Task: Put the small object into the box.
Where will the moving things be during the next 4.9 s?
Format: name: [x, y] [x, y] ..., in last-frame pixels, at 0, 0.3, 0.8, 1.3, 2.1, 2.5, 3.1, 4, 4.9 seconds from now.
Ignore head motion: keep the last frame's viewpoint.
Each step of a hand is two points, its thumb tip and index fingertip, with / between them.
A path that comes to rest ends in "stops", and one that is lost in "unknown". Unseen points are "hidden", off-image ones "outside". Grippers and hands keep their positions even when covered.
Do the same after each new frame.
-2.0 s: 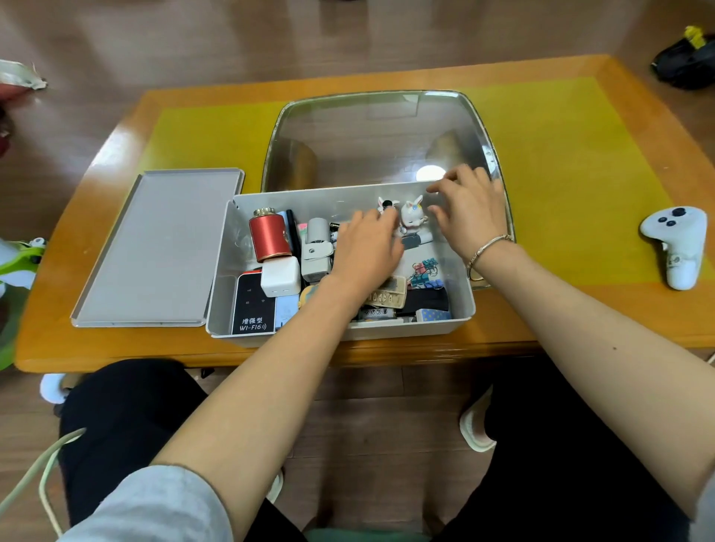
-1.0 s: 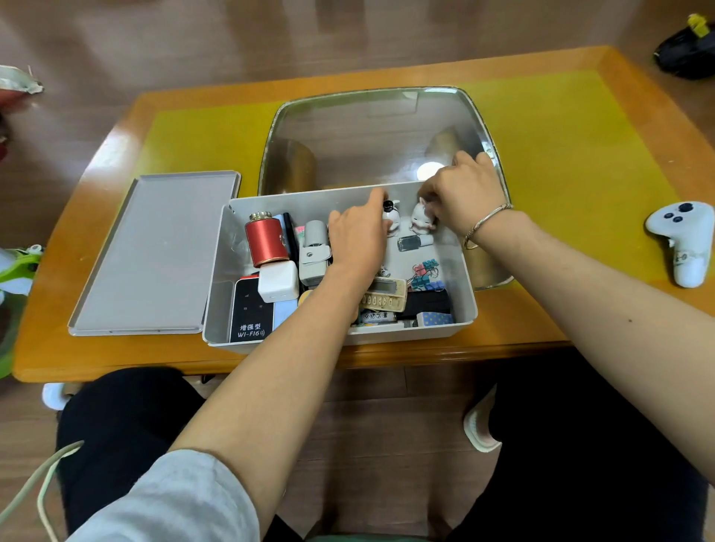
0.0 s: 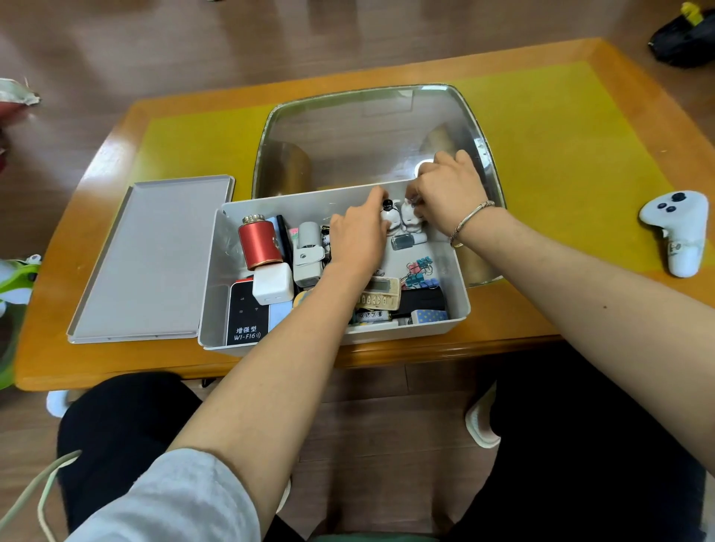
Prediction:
left hand: [384, 214]/[381, 197] [383, 213]/[382, 197] [387, 230]/[387, 218] [428, 261]/[419, 249] [406, 247]/[395, 240] [393, 250]/[386, 235] [399, 250]/[395, 229] [403, 256]/[403, 230] [320, 256]/[321, 232]
right hand: [421, 201]/[412, 194] [422, 194]/[412, 192] [418, 207]/[416, 194] [419, 196]/[413, 192] [423, 202]/[423, 178] [428, 203]/[434, 173] [431, 202]/[433, 177] [417, 204]/[419, 189] [416, 234]/[405, 214]

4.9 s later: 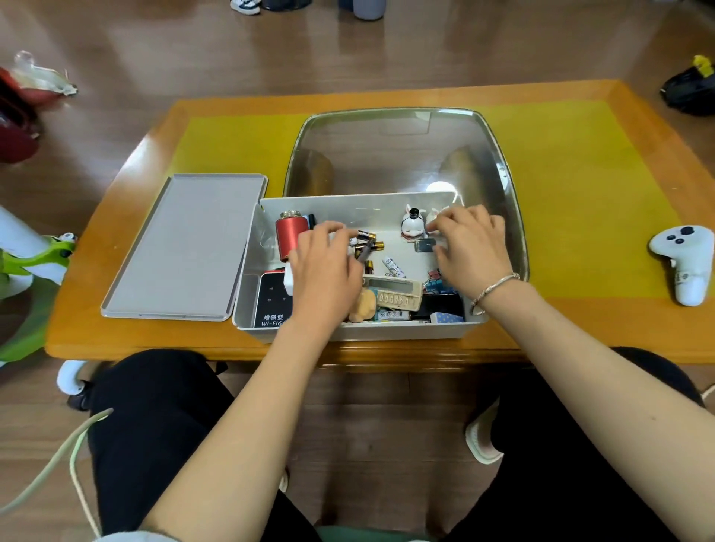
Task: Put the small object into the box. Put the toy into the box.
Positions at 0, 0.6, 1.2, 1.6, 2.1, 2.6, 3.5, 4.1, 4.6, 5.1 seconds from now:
grey plastic storage box: [361, 268] [361, 267] [388, 265] stops
orange and blue toy figure: [360, 304] [360, 304] [360, 304] [359, 301] [365, 270] [446, 219] stops
black and gold battery: hidden hidden hidden hidden hidden [388, 233] [405, 255] [407, 282] stops
black and gold battery: hidden hidden hidden hidden hidden [402, 243] [402, 243] [402, 243] [404, 248] [424, 270]
left hand: [350, 254]/[352, 231] [284, 261]/[259, 229] [298, 266]/[273, 217] [293, 278]/[272, 220] [289, 275]/[270, 222] [391, 238]/[397, 204] [391, 257]/[398, 252] [387, 223]/[391, 216] [391, 257]/[397, 245] [404, 274]/[410, 269]
right hand: [440, 241]/[431, 223] [470, 260]/[454, 222] [478, 238]/[472, 209] [375, 313]/[368, 282] [393, 286]/[383, 259] [454, 244]/[455, 217] stops

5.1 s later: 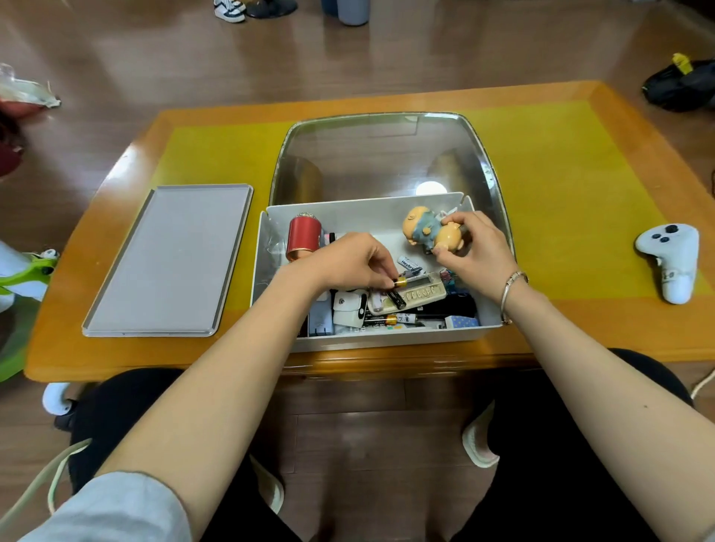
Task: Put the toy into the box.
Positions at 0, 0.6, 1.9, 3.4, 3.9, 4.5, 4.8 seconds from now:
orange and blue toy figure: [432, 231] [433, 230] [433, 229] [381, 238] [389, 240] [385, 243] [383, 241]
black and gold battery: [410, 280] [408, 305] stops
left hand: [392, 283]/[398, 277] [394, 260]/[408, 255] [368, 274]/[369, 271] [364, 243]/[366, 221] [376, 252]/[373, 228] [385, 254]/[374, 243] [400, 264]/[380, 260]
right hand: [439, 251]/[443, 226] [437, 250]/[443, 225] [437, 248]/[444, 223] [423, 226]/[422, 208] [448, 231]/[439, 229] [446, 238]/[439, 229] [446, 237]/[440, 229]

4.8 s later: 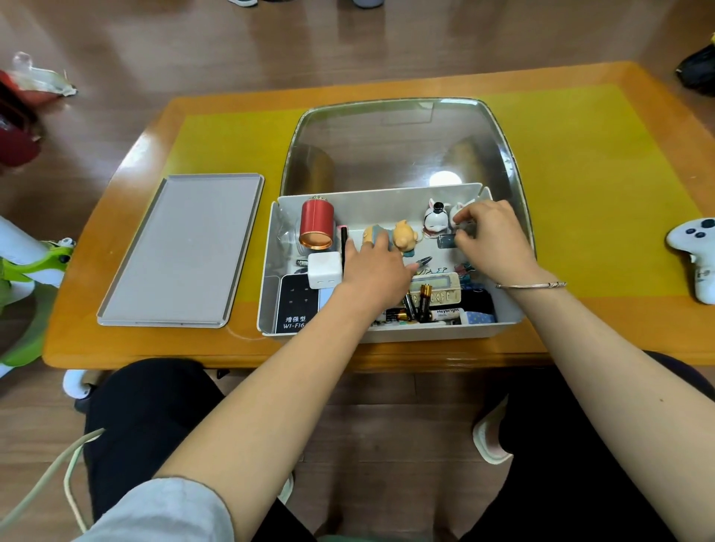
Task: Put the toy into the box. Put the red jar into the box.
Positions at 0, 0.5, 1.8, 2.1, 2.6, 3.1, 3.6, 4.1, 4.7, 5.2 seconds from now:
red jar with gold lid: [316, 224] [316, 224] [316, 224] [316, 224] [316, 224] [316, 224] [316, 224] [316, 224] [330, 222] [409, 208]
left hand: [414, 257]/[392, 253] [433, 263]/[402, 237] [431, 262]/[402, 236] [430, 261]/[402, 236] [428, 261]/[402, 235] [424, 259]/[404, 242] [287, 258]/[266, 209] [279, 289]/[268, 259] [283, 293]/[272, 257] [340, 237]/[333, 211]
right hand: [463, 230]/[457, 221] [460, 226]/[457, 217] [463, 210]/[462, 201] [464, 208]/[461, 193] [455, 231]/[459, 232] [446, 234]/[449, 231] [407, 264]/[406, 245] [356, 253]/[366, 229] [310, 231]/[331, 207] [401, 207]/[419, 189]

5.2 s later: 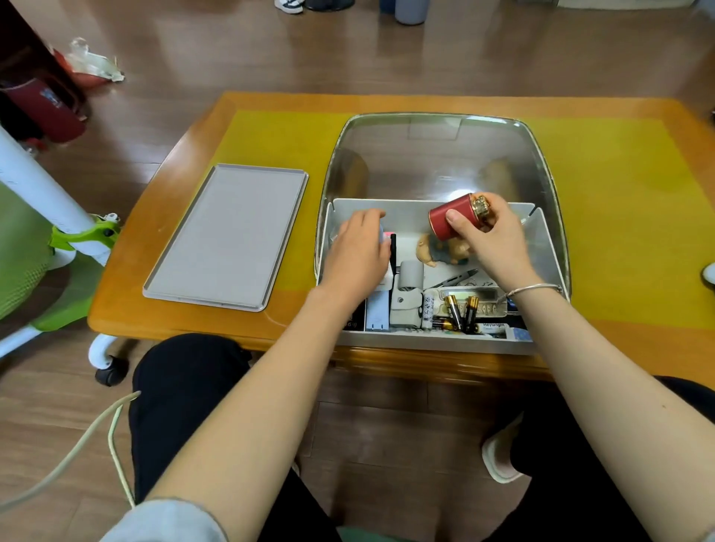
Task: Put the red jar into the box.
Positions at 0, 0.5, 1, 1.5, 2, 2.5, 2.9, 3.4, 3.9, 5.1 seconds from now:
red jar with gold lid: [457, 216] [462, 218] [461, 220] [466, 214] [473, 208] [451, 211] [411, 224] [401, 237] [411, 235] [407, 235]
white cube charger: [381, 271] [381, 271] [381, 271] [381, 271] [381, 271] [381, 271] [381, 271] [381, 271] [381, 271] [357, 303]
small pastel eraser box: [387, 238] [389, 241] [392, 244] [396, 248] [396, 278] [394, 277] stops
left hand: [387, 236]/[382, 211] [409, 237]/[382, 217] [408, 246]/[390, 235] [372, 249]/[400, 249] [417, 250]/[413, 242] [432, 277]/[402, 266] [430, 277]/[395, 260] [389, 241]/[393, 214] [406, 244]/[398, 216] [341, 262]/[339, 242]
right hand: [450, 214]/[467, 199] [452, 217]/[469, 201] [448, 220]/[467, 202] [454, 214]/[474, 194] [464, 208]/[489, 189] [449, 212]/[461, 189] [409, 237]/[407, 206] [425, 239]/[416, 208] [439, 248]/[437, 236] [452, 302]/[449, 278]

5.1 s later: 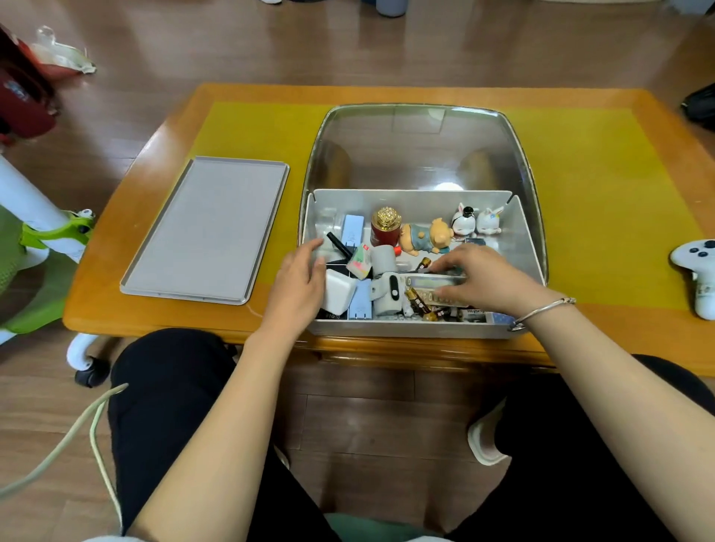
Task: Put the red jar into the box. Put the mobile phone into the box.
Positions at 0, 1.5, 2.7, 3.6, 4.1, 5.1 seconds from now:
black phone-like Wi-Fi device: [332, 293] [359, 237] [518, 222] [527, 220] stops
cream remote control: [436, 292] [436, 292] [453, 274] [332, 268] [332, 268] hidden
slim black rectangular device: hidden hidden [484, 298] [484, 298] [491, 299] [364, 208]
left hand: [322, 253]/[320, 233] [300, 264]/[296, 247] [445, 292]/[456, 253] [438, 262]/[433, 223] [464, 317]/[479, 275] [358, 230]/[341, 207]
right hand: [433, 290]/[430, 266] [383, 220]/[391, 213] [525, 234]/[532, 233] [530, 233]/[536, 233] stops

